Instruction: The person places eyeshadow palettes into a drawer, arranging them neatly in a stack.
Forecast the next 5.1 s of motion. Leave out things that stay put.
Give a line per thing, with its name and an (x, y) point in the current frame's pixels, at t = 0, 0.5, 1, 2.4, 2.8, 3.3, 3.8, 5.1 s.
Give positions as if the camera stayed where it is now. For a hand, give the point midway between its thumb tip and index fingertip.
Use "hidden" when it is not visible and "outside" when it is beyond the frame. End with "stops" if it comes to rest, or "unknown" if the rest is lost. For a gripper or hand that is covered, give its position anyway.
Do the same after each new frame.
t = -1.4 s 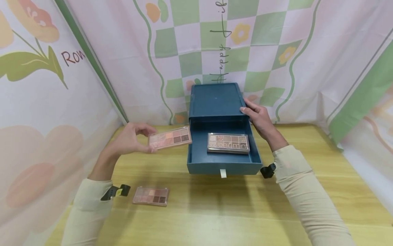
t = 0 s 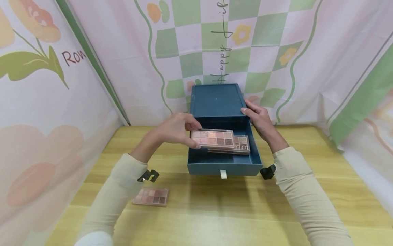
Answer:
pink eyeshadow palette: (212, 139) (221, 140) (228, 140) stops
left hand: (209, 138) (218, 138) (224, 139) (216, 139) (190, 141) (166, 162) (154, 183) (151, 200)

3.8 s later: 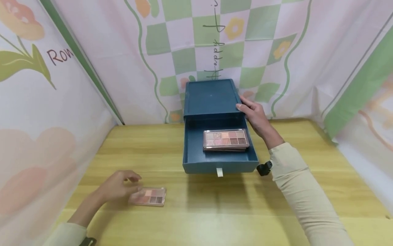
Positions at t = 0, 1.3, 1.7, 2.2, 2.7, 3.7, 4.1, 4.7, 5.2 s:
pink eyeshadow palette: (148, 197) (147, 199) (147, 199) (146, 190) (141, 173) (149, 153) (153, 147) (169, 139) (189, 135)
left hand: (149, 183) (147, 201) (146, 200) (144, 193) (138, 178) (144, 158) (148, 153) (162, 145) (183, 140)

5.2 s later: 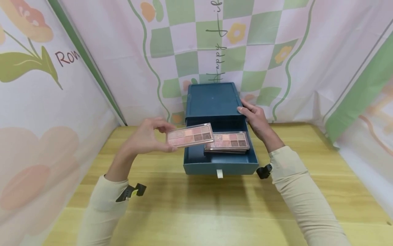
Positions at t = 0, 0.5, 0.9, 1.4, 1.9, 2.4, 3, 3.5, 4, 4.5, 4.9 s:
pink eyeshadow palette: (190, 136) (208, 136) (218, 138) (223, 138) (226, 137) stops
left hand: (185, 141) (202, 139) (213, 139) (218, 138) (221, 137) (223, 138) (208, 126) (204, 140) (217, 180) (236, 190) (239, 177)

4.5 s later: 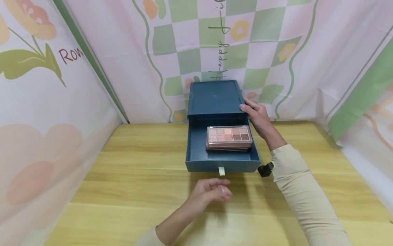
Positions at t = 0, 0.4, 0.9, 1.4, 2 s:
blue drawer with white pull tab: (222, 147) (222, 147) (222, 147) (222, 146) (222, 138)
left hand: (238, 188) (241, 175) (239, 172) (238, 171) (238, 160)

